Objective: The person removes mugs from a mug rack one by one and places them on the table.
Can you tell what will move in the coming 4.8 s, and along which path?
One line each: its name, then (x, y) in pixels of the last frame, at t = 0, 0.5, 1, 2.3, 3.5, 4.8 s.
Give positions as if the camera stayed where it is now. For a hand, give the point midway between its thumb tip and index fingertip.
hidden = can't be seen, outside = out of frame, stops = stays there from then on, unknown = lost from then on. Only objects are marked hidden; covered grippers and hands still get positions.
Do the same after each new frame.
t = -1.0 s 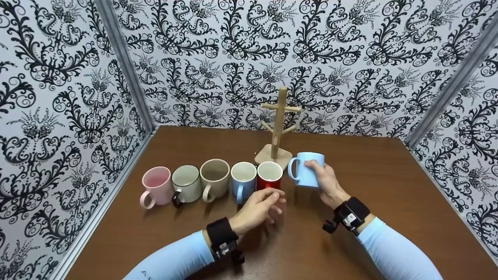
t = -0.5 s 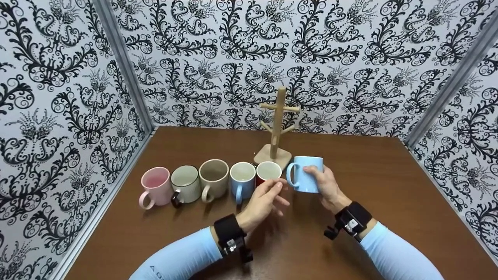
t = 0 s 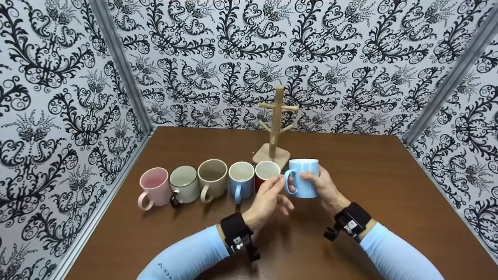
left hand: (291, 183) (297, 192) (293, 201) (304, 202) (301, 195) (304, 195)
right hand: (303, 172) (301, 178) (298, 184) (307, 184) (324, 195) (328, 197)

